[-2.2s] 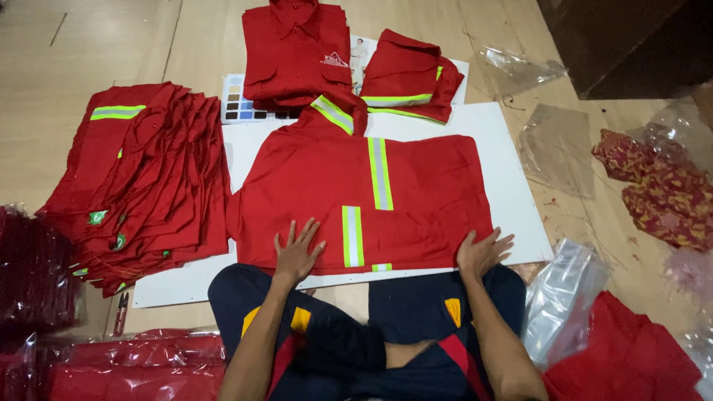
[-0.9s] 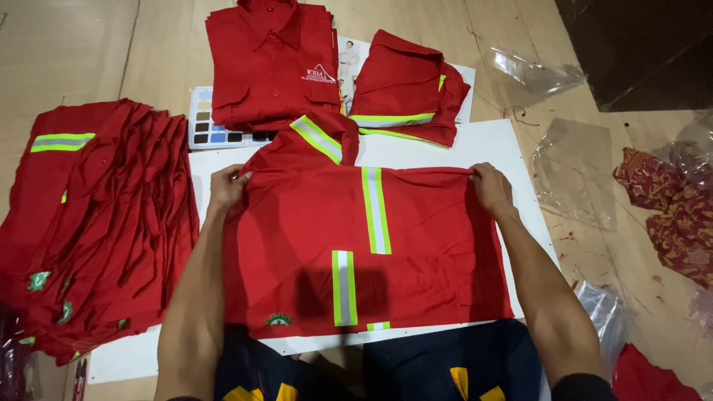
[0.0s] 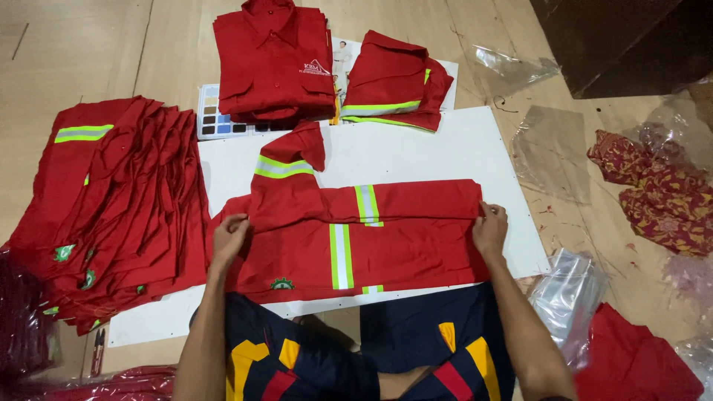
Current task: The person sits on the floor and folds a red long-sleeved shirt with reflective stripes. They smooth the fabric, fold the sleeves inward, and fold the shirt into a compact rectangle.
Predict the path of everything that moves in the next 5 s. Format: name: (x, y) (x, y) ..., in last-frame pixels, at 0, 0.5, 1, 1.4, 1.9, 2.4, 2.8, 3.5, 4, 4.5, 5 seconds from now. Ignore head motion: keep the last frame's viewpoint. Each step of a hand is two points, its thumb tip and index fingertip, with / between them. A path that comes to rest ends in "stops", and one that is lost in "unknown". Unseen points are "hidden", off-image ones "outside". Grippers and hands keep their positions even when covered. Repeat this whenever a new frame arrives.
red long-sleeved shirt with reflective stripes: (351, 237) (353, 236) (354, 234) (355, 233) (352, 234) (355, 236) (352, 237) (341, 251) (345, 246) (347, 248) (349, 241)
left hand: (251, 221)/(247, 216) (255, 210)/(244, 201) (255, 204)/(246, 193) (258, 212)/(250, 201) (264, 213)/(250, 209) (299, 162)/(291, 152) (334, 242)/(339, 228) (305, 294)/(307, 282) (269, 254)/(282, 226) (305, 224)/(314, 207) (277, 220)/(288, 220)
right hand: (480, 219)/(481, 203) (474, 193)/(478, 193) (467, 174)/(467, 177) (464, 178)/(469, 182) (464, 189)/(476, 181) (429, 202)/(432, 192) (358, 197)/(369, 181) (374, 254)/(389, 219) (387, 314)/(389, 283) (321, 373)/(331, 374) (404, 199)/(412, 192)

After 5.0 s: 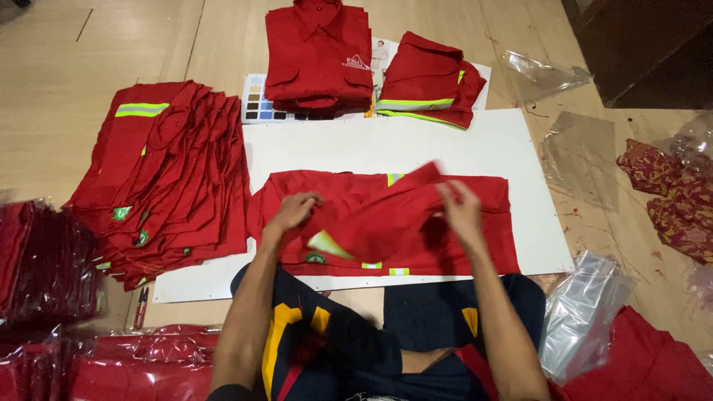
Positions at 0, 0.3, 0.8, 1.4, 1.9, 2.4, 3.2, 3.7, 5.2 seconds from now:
left hand: (315, 199)/(324, 201) (315, 216)/(310, 198) (308, 188)/(310, 184) (314, 180)/(311, 184) (351, 194)/(347, 188) (352, 219)/(355, 223) (298, 170)/(293, 166) (290, 158)/(283, 153) (286, 161)/(281, 150)
right hand: (440, 186)/(446, 181) (479, 209)/(486, 209) (481, 208)/(488, 208) (491, 206)/(491, 207) (454, 202)/(456, 196) (408, 223)/(407, 213) (457, 178)/(453, 170) (470, 161)/(466, 160) (448, 180)/(453, 165)

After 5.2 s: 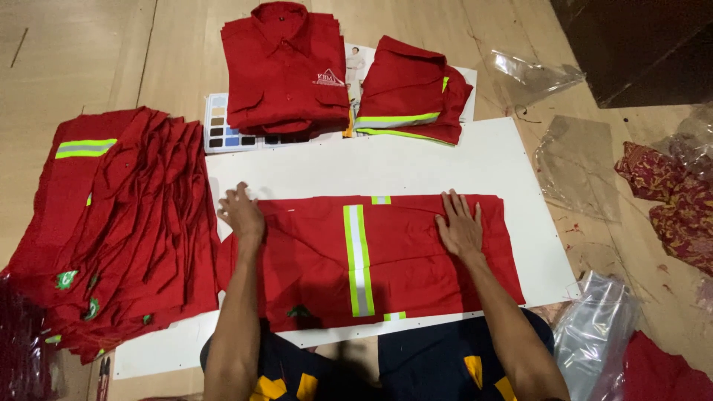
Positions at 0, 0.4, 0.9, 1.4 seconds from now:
left hand: (254, 201)/(246, 189) (348, 201)/(348, 200) (353, 204)/(347, 193) (358, 224)/(347, 204)
right hand: (437, 213)/(441, 193) (396, 202)/(396, 199) (454, 202)/(466, 194) (483, 201)/(498, 206)

